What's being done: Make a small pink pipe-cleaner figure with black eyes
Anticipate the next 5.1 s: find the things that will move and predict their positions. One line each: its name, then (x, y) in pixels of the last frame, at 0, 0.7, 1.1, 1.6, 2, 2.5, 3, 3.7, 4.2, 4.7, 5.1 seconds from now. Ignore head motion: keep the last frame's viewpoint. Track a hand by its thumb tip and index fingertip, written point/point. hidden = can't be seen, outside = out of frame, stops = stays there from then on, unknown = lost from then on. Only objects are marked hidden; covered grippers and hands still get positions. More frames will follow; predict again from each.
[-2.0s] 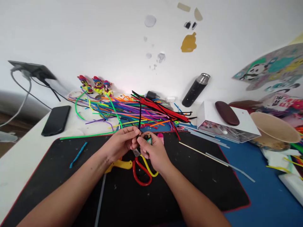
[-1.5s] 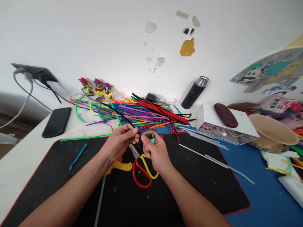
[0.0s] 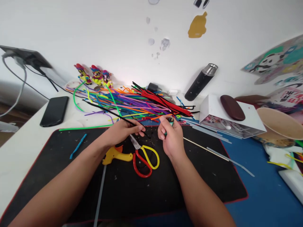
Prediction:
long black pipe cleaner: (116, 115) (135, 110) (136, 109) (120, 104) (79, 109) (72, 112) (77, 114) (77, 115) (85, 114) (87, 116) (92, 120)
teal lighter: (170, 123) (171, 122) (170, 121) (167, 123) (146, 133) (142, 133) (140, 133) stops
scissors with red and yellow handles: (142, 154) (142, 154) (142, 154) (142, 154) (142, 154) (142, 154) (140, 153) (142, 155) (141, 158) (149, 157) (149, 156)
left hand: (146, 128)/(145, 131) (152, 123)/(149, 128) (151, 123)/(150, 127) (148, 116)/(145, 121) (121, 106)/(121, 110) (113, 106)/(116, 111) (115, 108)/(121, 112) (115, 109)/(122, 114) (121, 111)/(125, 115) (122, 110)/(125, 114) (129, 115)/(130, 117)
right hand: (160, 116)/(163, 121) (163, 115)/(165, 120) (161, 116)/(163, 121) (158, 117)/(159, 121) (136, 133)/(136, 129) (132, 133)/(132, 127) (139, 159)/(140, 148) (141, 162)/(139, 150) (134, 167)/(136, 154) (155, 158)/(142, 146) (148, 153)/(141, 147)

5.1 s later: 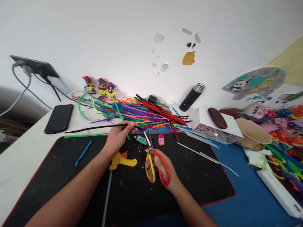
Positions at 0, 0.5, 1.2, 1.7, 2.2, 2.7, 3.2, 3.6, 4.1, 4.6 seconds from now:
long black pipe cleaner: (105, 127) (109, 130) (110, 129) (110, 128) (111, 127) (112, 127) (123, 124) (143, 118) (160, 117) (162, 118)
left hand: (137, 123)/(136, 125) (143, 127)/(141, 130) (144, 128)/(142, 131) (144, 128)/(143, 131) (145, 129)/(143, 132) (145, 129)/(144, 132) (148, 128)/(146, 133) (149, 128)/(146, 135) (152, 128)/(151, 132) (153, 128)/(152, 131)

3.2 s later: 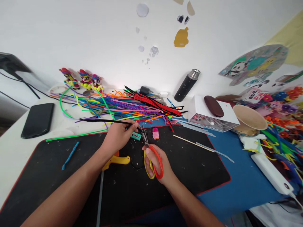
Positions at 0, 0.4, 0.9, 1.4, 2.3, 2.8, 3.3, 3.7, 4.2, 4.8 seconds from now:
long black pipe cleaner: (110, 121) (133, 113) (153, 110) (156, 110) (120, 104) (129, 111) (134, 111) stops
scissors with red and yellow handles: (149, 153) (149, 152) (149, 152) (149, 152) (154, 152) (143, 162) (143, 163) (140, 166) (138, 167) (138, 164)
left hand: (139, 123)/(138, 128) (141, 122)/(138, 130) (145, 122)/(144, 126) (147, 122)/(145, 125) (131, 123)/(126, 130) (125, 124)/(118, 129) (138, 128)/(139, 129) (141, 129)/(141, 132) (142, 129)/(143, 132) (145, 129)/(145, 133)
right hand: (146, 147)/(142, 149) (144, 148)/(143, 149) (143, 151)/(141, 148) (144, 153)/(141, 148) (150, 147)/(144, 146) (135, 164)/(132, 159) (135, 170)/(138, 158) (141, 174)/(141, 161) (130, 179)/(132, 172) (103, 181)/(109, 179)

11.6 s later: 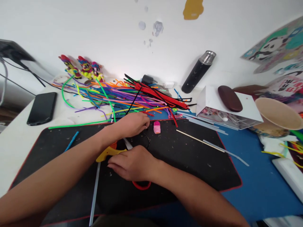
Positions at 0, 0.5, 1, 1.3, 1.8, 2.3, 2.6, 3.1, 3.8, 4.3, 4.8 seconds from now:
left hand: (145, 126)/(146, 128) (145, 126)/(146, 128) (146, 126)/(146, 129) (147, 126)/(150, 127) (146, 126)/(150, 126) (145, 125)/(146, 128) (146, 126)/(148, 128) (146, 125)/(149, 127) (151, 132)/(151, 134) (156, 142)/(154, 144) (153, 136)/(154, 137)
right hand: (106, 167)/(110, 163) (113, 155)/(113, 153) (135, 124)/(132, 126) (143, 117)/(139, 118) (149, 116)/(145, 118) (156, 112)/(152, 114) (158, 111)/(153, 114) (158, 111)/(154, 114) (157, 111)/(154, 114) (155, 113)/(151, 115) (153, 114)/(150, 116)

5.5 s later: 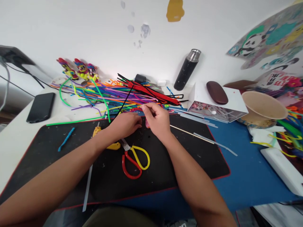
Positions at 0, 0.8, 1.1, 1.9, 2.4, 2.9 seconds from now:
left hand: (140, 124)/(140, 125) (144, 134)/(144, 137) (146, 135)/(146, 136) (142, 131)/(144, 131) (144, 134)/(147, 130) (144, 135)/(147, 132)
right hand: (142, 105)/(140, 109) (140, 108)/(139, 112) (139, 109)/(137, 112) (138, 111)/(135, 113) stops

